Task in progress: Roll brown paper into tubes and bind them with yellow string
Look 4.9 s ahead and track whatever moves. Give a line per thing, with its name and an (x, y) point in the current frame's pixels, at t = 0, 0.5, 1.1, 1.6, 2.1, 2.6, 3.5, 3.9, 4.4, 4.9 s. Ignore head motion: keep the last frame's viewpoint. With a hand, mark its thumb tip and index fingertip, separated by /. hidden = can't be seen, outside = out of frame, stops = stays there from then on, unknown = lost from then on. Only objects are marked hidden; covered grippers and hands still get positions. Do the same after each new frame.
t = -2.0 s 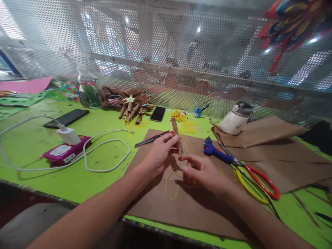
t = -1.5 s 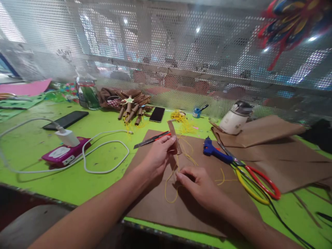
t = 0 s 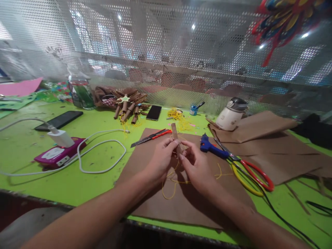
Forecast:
folded brown paper bundle: (176, 140) (177, 145) (178, 142) (179, 139) (179, 141) (180, 144) (188, 144) (176, 149) (176, 142) (183, 143)
long yellow string: (175, 180) (174, 180) (176, 180) (175, 182) (176, 182) (178, 182) (182, 182) (187, 181) (185, 181) (189, 180)
left hand: (181, 142)/(179, 148) (180, 144)/(178, 148) (185, 146)/(182, 148) (186, 146)/(185, 144) (183, 143)/(184, 144) (183, 143)/(183, 145) (188, 146)/(191, 148) (177, 140)/(182, 145) (176, 138)/(183, 141) (182, 146)/(186, 145)
right hand: (180, 155)/(180, 143) (181, 159)/(179, 146) (183, 156)/(182, 145) (183, 155)/(184, 144) (185, 157)/(183, 143) (185, 163)/(181, 146) (189, 161)/(190, 143) (209, 138)/(205, 138) (208, 150)/(206, 145) (212, 152)/(208, 146)

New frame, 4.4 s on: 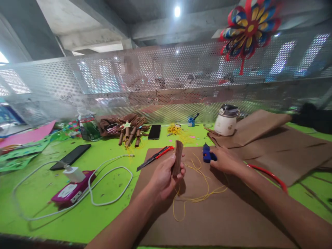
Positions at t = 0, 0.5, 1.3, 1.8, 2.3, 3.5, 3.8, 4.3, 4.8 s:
blue hot glue gun: (208, 155) (209, 154) (214, 149) stops
folded brown paper bundle: (177, 159) (184, 159) (183, 158) (185, 160) stops
left hand: (177, 155)/(184, 156) (183, 162)/(187, 160) (184, 164)/(189, 159) (185, 166)/(190, 160) stops
right hand: (212, 160)/(210, 155) (217, 161)/(212, 155) (213, 158)/(213, 162) (212, 157)/(212, 161) (211, 158)/(212, 162) (210, 159)/(213, 164) (210, 159)/(215, 166) (211, 160)/(212, 164) (211, 157)/(214, 163)

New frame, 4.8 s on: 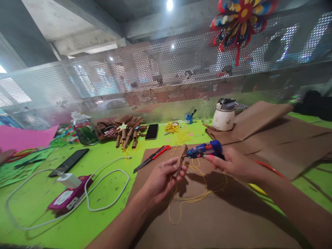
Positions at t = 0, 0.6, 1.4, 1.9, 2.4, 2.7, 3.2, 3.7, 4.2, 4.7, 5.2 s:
blue hot glue gun: (207, 150) (207, 151) (209, 149) (210, 156) (220, 158) stops
folded brown paper bundle: (181, 160) (182, 162) (181, 161) (183, 160) (192, 161) (192, 162) (191, 163) (192, 163) (192, 164) (188, 165) (193, 164)
long yellow string: (190, 197) (190, 197) (190, 198) (192, 196) (192, 197) (192, 198) (191, 198) (192, 199) (190, 200) (195, 199) (189, 172)
left hand: (181, 167)/(185, 162) (181, 168)/(185, 162) (181, 167)/(185, 161) (183, 167)/(183, 158) (193, 173)/(192, 163) (191, 169)/(194, 171) (192, 171)/(191, 175) (190, 167)/(192, 178) (191, 172)/(190, 176) (186, 169)/(187, 174) (186, 172)/(188, 177)
right hand: (206, 157)/(210, 162) (206, 160)/(208, 163) (208, 155)/(211, 161) (213, 157)/(208, 148) (189, 161)/(193, 139) (189, 163)/(192, 141) (189, 163)/(190, 147) (190, 163)/(189, 147) (188, 164)/(188, 148) (187, 158)/(186, 148) (188, 164)/(186, 148)

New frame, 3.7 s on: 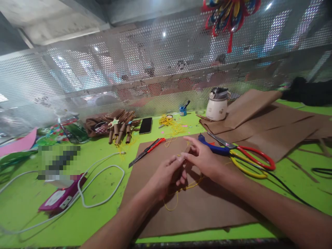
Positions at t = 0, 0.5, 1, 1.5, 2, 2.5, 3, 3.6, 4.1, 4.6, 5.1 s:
folded brown paper bundle: (186, 154) (185, 154) (181, 156) (186, 154) (181, 158) (186, 157) (187, 156) (188, 155) (187, 165) (187, 165) (175, 157)
long yellow string: (187, 187) (184, 188) (189, 187) (183, 163) (187, 187) (190, 186) (189, 186) (192, 190) (189, 194) (188, 193) (186, 189)
left hand: (183, 158)/(186, 168) (184, 162)/(183, 166) (180, 160)/(181, 165) (180, 163)/(183, 167) (182, 160)/(184, 166) (182, 160)/(188, 169) (183, 162)/(184, 165) (178, 162)/(186, 167) (184, 160)/(194, 166) (191, 168)/(196, 176) (177, 156)/(183, 161)
right hand: (183, 154)/(182, 138) (182, 155)/(181, 140) (180, 149)/(180, 140) (181, 154)/(180, 139) (185, 150)/(183, 139) (190, 144)/(188, 137) (192, 140)/(190, 134) (195, 152)/(188, 131) (191, 162)/(184, 135) (189, 160)/(181, 142) (195, 141)/(195, 140)

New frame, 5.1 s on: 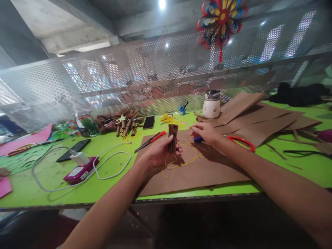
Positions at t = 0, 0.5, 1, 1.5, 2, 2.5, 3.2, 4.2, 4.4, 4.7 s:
folded brown paper bundle: (172, 139) (165, 137) (161, 132) (172, 139) (177, 144) (175, 142) (178, 143) (167, 136) (167, 136) (169, 137)
long yellow string: (181, 165) (180, 164) (174, 165) (183, 164) (184, 162) (187, 162) (187, 162) (186, 161) (182, 163) (181, 164)
left hand: (174, 138)/(178, 142) (169, 136)/(173, 138) (166, 131)/(170, 134) (181, 149)/(179, 144) (180, 156)/(185, 149) (175, 148)/(176, 146) (177, 149)/(180, 145) (169, 140)/(168, 141) (170, 141)/(170, 140) (172, 142)/(172, 139)
right hand: (189, 129)/(189, 129) (192, 129)/(193, 136) (177, 149)/(177, 150) (195, 125)/(190, 115) (193, 143)/(193, 145) (198, 134)/(202, 138) (203, 115)/(206, 121) (226, 102)/(225, 104) (194, 124)/(193, 126) (182, 144)/(177, 131)

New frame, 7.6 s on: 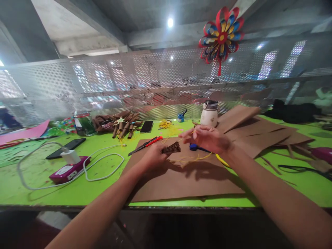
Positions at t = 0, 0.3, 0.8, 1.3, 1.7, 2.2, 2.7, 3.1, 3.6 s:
folded brown paper bundle: (171, 149) (173, 150) (161, 135) (158, 131) (153, 134) (151, 139) (156, 137) (160, 141) (168, 133)
long yellow string: (192, 158) (192, 159) (187, 161) (173, 164) (167, 153) (171, 154) (195, 153) (196, 154) (182, 165)
left hand: (172, 155)/(175, 152) (178, 164)/(179, 154) (164, 141)/(165, 144) (161, 129)/(164, 132) (156, 131)/(157, 134) (155, 135)/(155, 139) (160, 135)/(163, 136) (162, 135)/(168, 137) (170, 141)/(172, 145)
right hand: (198, 130)/(197, 139) (199, 123)/(205, 130) (204, 124)/(203, 124) (161, 154)/(158, 148) (164, 153)/(167, 163) (172, 165)/(176, 171) (160, 151)/(161, 149) (165, 149)/(164, 147) (175, 141)/(175, 144)

